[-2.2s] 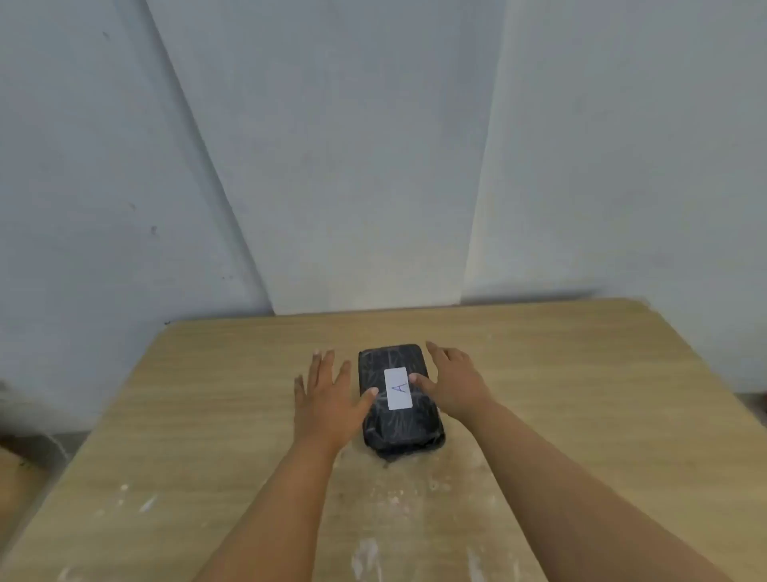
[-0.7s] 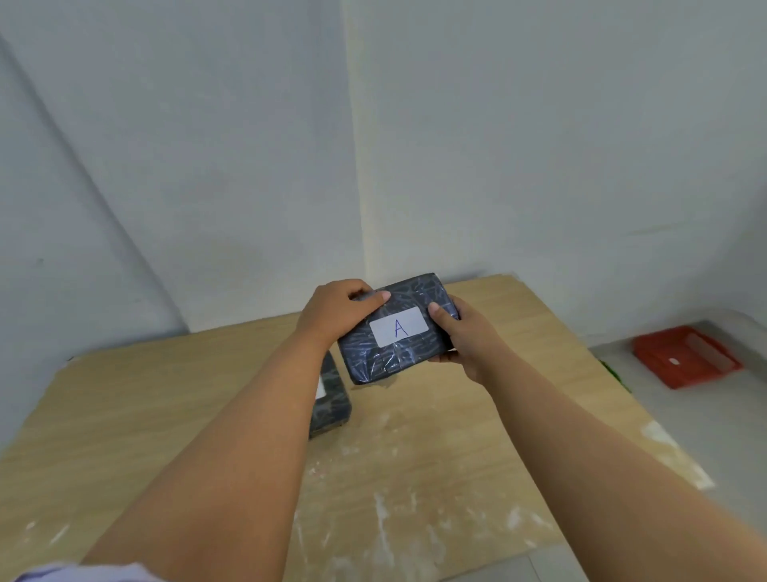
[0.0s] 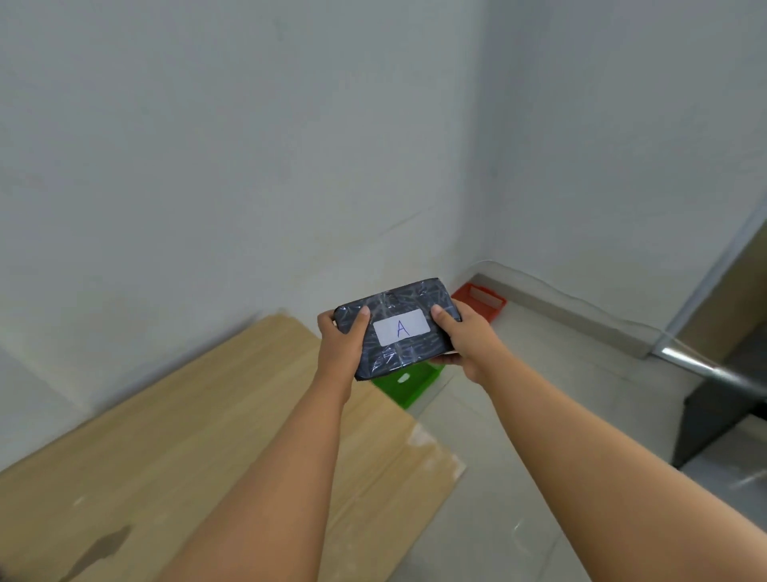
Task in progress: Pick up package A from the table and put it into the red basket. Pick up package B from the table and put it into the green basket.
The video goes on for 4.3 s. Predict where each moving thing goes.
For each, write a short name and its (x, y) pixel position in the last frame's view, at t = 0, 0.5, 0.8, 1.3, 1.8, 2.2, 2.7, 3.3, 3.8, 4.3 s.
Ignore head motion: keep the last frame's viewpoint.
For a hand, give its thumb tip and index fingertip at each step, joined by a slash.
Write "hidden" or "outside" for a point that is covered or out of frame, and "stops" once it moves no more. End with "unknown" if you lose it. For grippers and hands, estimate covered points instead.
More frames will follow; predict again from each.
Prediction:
black wrapped package labeled A: (399, 328) (510, 259) (524, 222) (531, 188) (502, 205) (472, 265) (463, 311) (467, 305) stops
left hand: (366, 306)/(347, 312) (492, 236)/(476, 241) (509, 204)/(497, 212) (523, 170)/(511, 177) (499, 195)/(490, 196) (472, 260)/(465, 258) (467, 310)/(459, 304) (463, 295)/(453, 290) (467, 222)/(456, 215) (470, 229)/(448, 211)
right hand: (432, 306)/(432, 303) (543, 243)/(539, 239) (546, 229)/(556, 197) (555, 190)/(558, 162) (524, 199)/(518, 180) (490, 260)/(482, 246) (478, 306)/(471, 293) (479, 292)/(472, 284) (482, 214)/(471, 206) (476, 211)/(458, 200)

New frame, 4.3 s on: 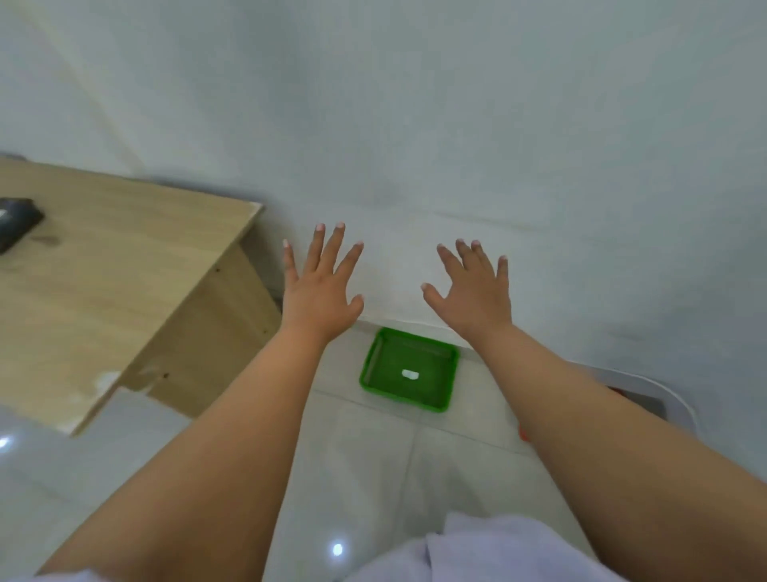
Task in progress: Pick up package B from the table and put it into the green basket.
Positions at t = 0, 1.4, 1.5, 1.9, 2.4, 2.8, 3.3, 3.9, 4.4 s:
black wrapped package labeled B: (12, 221) (12, 221) (12, 221) (12, 221) (9, 238) outside outside outside outside
left hand: (361, 294)/(358, 240) outside outside outside outside outside outside outside outside
right hand: (426, 283)/(444, 243) outside outside outside outside/(11, 232) outside outside outside outside

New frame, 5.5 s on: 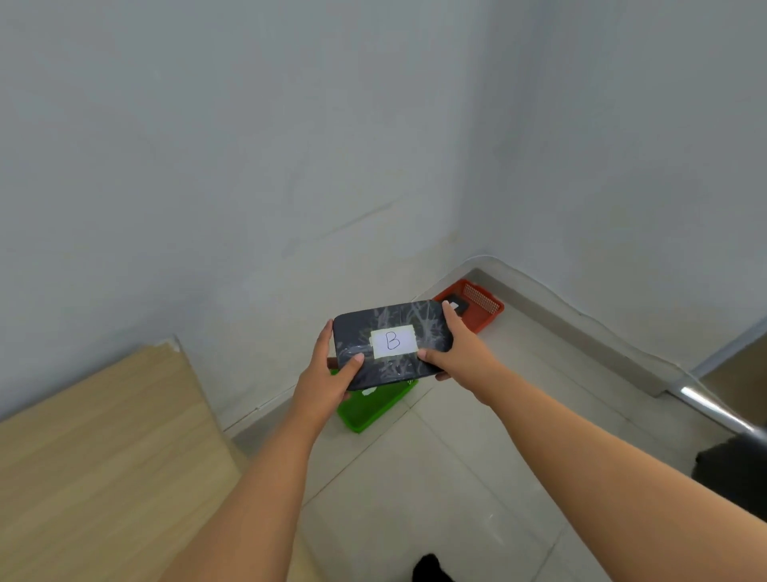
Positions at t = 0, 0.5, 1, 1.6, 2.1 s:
black wrapped package labeled B: (393, 343) (398, 274) (364, 297) (362, 371) (360, 376)
left hand: (362, 353)/(333, 317) (379, 285)/(360, 281) (353, 306)/(338, 308) (355, 379)/(349, 380) (352, 383)/(341, 385)
right hand: (418, 352)/(442, 301) (419, 271)/(425, 237) (379, 292)/(378, 269) (372, 369)/(371, 348) (369, 374)/(369, 353)

